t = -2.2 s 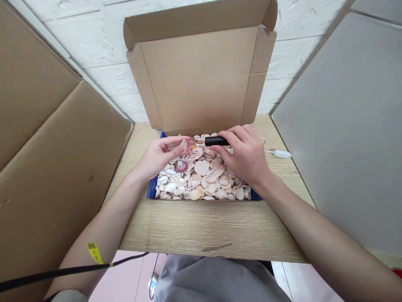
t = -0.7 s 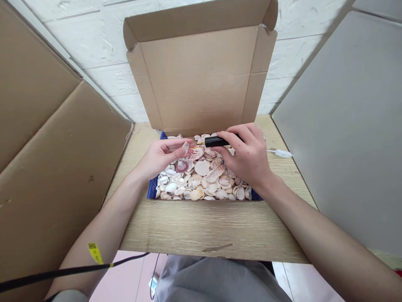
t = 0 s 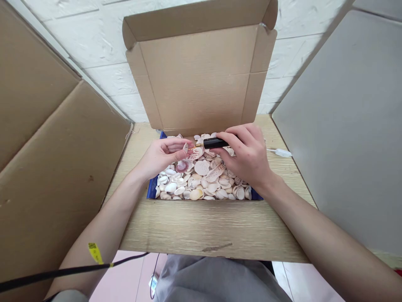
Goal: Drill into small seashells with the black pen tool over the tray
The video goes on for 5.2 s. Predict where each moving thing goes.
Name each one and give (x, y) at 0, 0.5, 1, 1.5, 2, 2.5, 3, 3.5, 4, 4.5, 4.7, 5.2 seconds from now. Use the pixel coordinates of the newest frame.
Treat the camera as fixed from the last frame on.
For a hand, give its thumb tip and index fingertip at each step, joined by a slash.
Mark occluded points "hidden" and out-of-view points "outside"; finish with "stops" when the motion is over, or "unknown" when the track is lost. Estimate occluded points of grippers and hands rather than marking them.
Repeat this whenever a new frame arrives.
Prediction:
black pen drill: (222, 143) (223, 148) (221, 144) (219, 146) (218, 151) (218, 151) (218, 150) (221, 144) (222, 143) (223, 142) (226, 139) (223, 142)
left hand: (192, 151)/(193, 143) (191, 150)/(191, 142) (193, 151)/(194, 143) (194, 159)/(196, 148) (195, 161)/(198, 149) (193, 153)/(196, 145) (195, 157)/(197, 144) (187, 149)/(191, 137) (185, 148)/(192, 137) (189, 155)/(196, 142) (187, 150)/(192, 137) (187, 147)/(190, 133)
right hand: (213, 145)/(217, 138) (209, 149)/(217, 145) (210, 149)/(215, 141) (209, 152)/(213, 141) (205, 157)/(214, 149) (205, 156)/(213, 147) (206, 156)/(212, 146) (209, 150)/(215, 140) (210, 148)/(216, 138) (212, 146)/(215, 136) (214, 144)/(219, 135) (211, 146)/(217, 138)

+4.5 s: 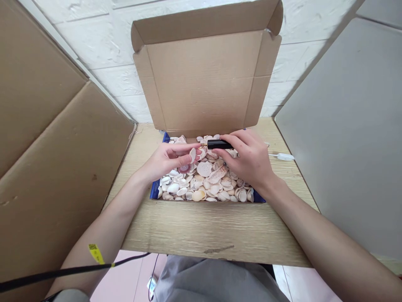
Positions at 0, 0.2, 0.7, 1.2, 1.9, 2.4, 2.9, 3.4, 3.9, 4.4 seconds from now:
black pen drill: (226, 144) (229, 141) (226, 144) (227, 142) (227, 150) (227, 144) (227, 153) (222, 152) (226, 144) (226, 145)
small white seashell: (192, 155) (189, 148) (188, 144) (189, 146) (188, 147) (190, 151) (189, 146) stops
left hand: (193, 156)/(199, 143) (191, 151)/(196, 139) (191, 148)/(193, 135) (193, 151)/(196, 138) (191, 152)/(194, 138) (193, 153)/(197, 143) (192, 151)/(194, 137) (192, 147)/(193, 135) stops
right hand: (215, 148)/(219, 138) (217, 145)/(222, 137) (215, 148)/(220, 140) (217, 147)/(221, 138) (215, 150)/(221, 150) (220, 145)/(222, 139) (214, 149)/(225, 157) (211, 155)/(215, 147) (218, 147)/(216, 138) (218, 148)/(215, 140)

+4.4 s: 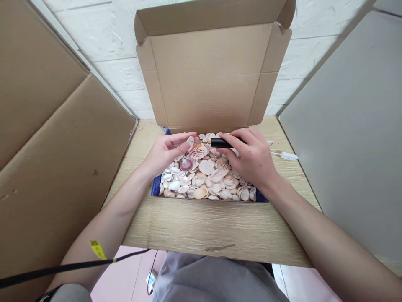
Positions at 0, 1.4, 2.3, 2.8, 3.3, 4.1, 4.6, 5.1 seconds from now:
black pen drill: (229, 143) (229, 148) (229, 146) (223, 154) (222, 156) (223, 154) (227, 149) (227, 149)
small white seashell: (190, 143) (191, 146) (191, 149) (196, 155) (193, 154) (194, 150) (189, 139) (190, 143)
left hand: (194, 142)/(197, 133) (193, 147)/(198, 137) (197, 153)/(200, 143) (200, 161)/(203, 147) (197, 151)/(204, 148) (200, 156)/(203, 141) (193, 140)/(196, 133) (192, 140)/(199, 136)
right hand: (221, 145)/(218, 137) (220, 148)/(223, 146) (218, 149)/(222, 143) (213, 157)/(218, 151) (211, 161)/(212, 150) (212, 158)/(215, 150) (216, 152)/(219, 144) (215, 152)/(218, 145)

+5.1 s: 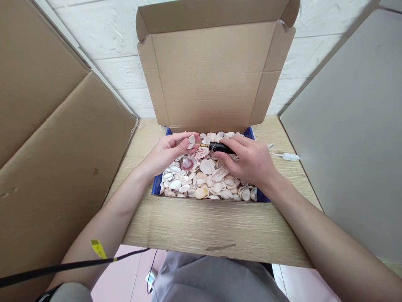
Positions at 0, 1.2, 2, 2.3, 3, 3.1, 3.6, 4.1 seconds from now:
small white seashell: (191, 142) (194, 148) (192, 146) (193, 147) stops
left hand: (194, 139)/(200, 135) (199, 150)/(203, 145) (196, 149)/(200, 141) (197, 151)/(201, 142) (199, 155)/(203, 146) (199, 154)/(203, 146) stops

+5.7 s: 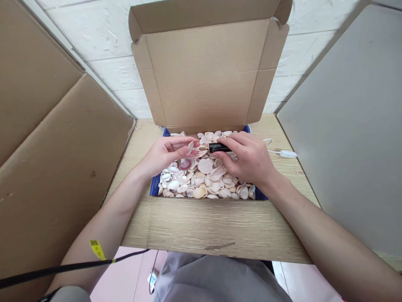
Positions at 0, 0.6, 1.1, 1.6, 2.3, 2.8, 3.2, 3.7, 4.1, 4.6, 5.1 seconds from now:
left hand: (193, 149)/(198, 142) (193, 148)/(199, 143) (192, 147)/(199, 142) (194, 149)/(197, 140) (190, 145)/(194, 136) (193, 147)/(195, 137) (198, 156)/(201, 143) (197, 150)/(201, 142) (196, 151)/(197, 141) (194, 150)/(197, 136) (196, 153)/(201, 137)
right hand: (214, 152)/(218, 145) (217, 148)/(217, 140) (217, 148)/(218, 140) (212, 154)/(216, 148) (217, 147)/(215, 137) (216, 150)/(215, 142) (212, 157)/(211, 148) (213, 156)/(212, 146) stops

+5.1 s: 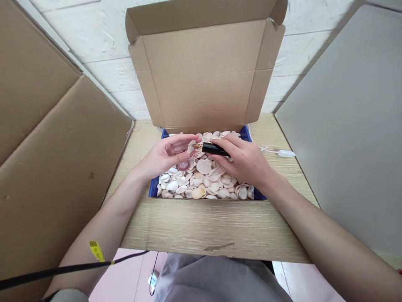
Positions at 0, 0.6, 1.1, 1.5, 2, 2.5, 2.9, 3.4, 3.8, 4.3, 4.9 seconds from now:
black pen drill: (221, 149) (222, 150) (223, 148) (223, 147) (226, 141) (226, 141) (225, 141) (226, 142) (225, 141) (224, 148) (224, 142)
small white seashell: (191, 148) (190, 146) (185, 140) (186, 143) (189, 146) (189, 146) (189, 147) (189, 148) (189, 152) (186, 145) (188, 149)
left hand: (194, 154)/(199, 138) (191, 148)/(197, 137) (183, 135)/(192, 131) (183, 137)/(194, 141) (190, 143)/(197, 139) (190, 144)/(197, 139) (190, 144)/(198, 141) (189, 144)/(198, 146) (192, 147)/(201, 148) (185, 141)/(195, 138) (188, 145)/(198, 145)
right hand: (211, 155)/(210, 144) (211, 155)/(210, 144) (211, 153)/(214, 143) (213, 152)/(213, 140) (220, 143)/(216, 133) (221, 143)/(215, 135) (223, 142)/(214, 136) (223, 142)/(214, 136) (225, 142)/(213, 133) (211, 152)/(215, 142) (222, 143)/(216, 137)

